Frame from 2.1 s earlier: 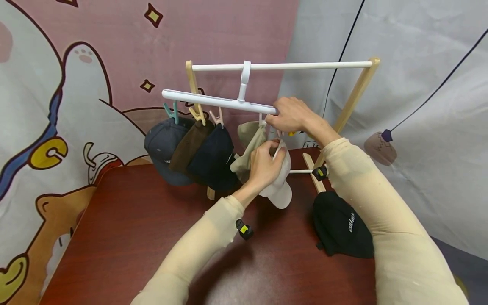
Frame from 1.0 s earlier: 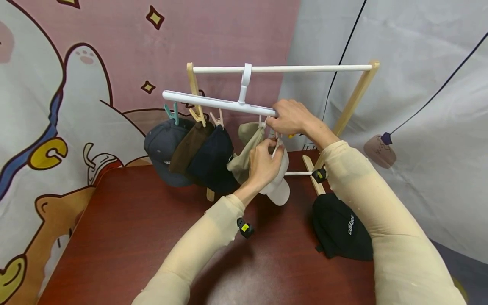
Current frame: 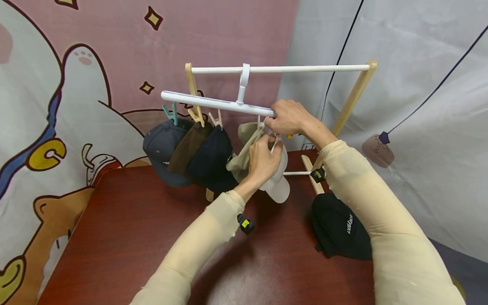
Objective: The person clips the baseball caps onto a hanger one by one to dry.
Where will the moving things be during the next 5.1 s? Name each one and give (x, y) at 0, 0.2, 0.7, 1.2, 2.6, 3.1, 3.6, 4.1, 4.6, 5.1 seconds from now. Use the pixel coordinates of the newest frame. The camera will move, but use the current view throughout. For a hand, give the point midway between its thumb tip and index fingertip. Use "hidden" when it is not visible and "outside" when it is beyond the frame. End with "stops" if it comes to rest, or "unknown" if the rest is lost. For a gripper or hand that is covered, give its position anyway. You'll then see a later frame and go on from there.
white baseball cap: (278, 175) (278, 175) (278, 174) (280, 173) (276, 169) (276, 169) (276, 169) (276, 169) (277, 167) (270, 168)
left hand: (286, 142) (286, 141) (285, 141) (286, 140) (283, 142) (281, 142) (281, 142) (281, 143) (283, 152) (288, 175)
right hand: (278, 122) (279, 122) (278, 122) (277, 124) (278, 122) (290, 119) (298, 120) stops

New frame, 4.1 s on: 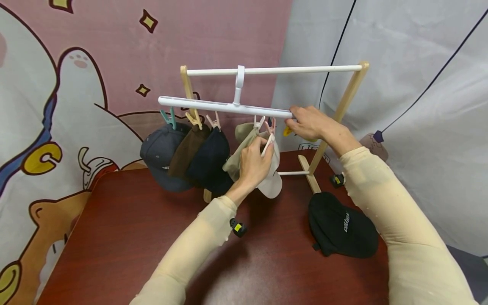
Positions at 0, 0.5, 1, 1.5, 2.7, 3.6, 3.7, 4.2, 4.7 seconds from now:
black baseball cap with white lettering: (342, 225) (342, 225) (342, 225) (342, 225) (342, 223) (335, 225) (332, 224) (327, 221) (315, 216)
left hand: (277, 143) (279, 153) (284, 175) (303, 196) (318, 203) (317, 204) (314, 202) (309, 202) (308, 193)

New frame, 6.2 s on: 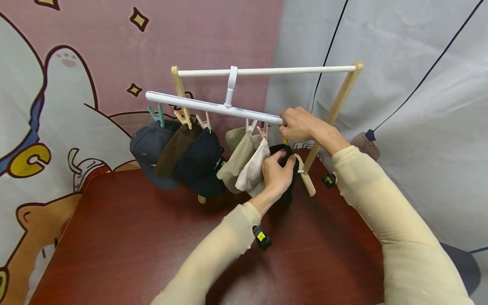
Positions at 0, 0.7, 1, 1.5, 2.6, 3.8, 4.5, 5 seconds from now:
black baseball cap with white lettering: (285, 171) (284, 167) (284, 166) (282, 161) (275, 157) (279, 154) (281, 151) (280, 150)
left hand: (298, 153) (296, 147) (295, 147) (296, 146) (290, 146) (296, 148) stops

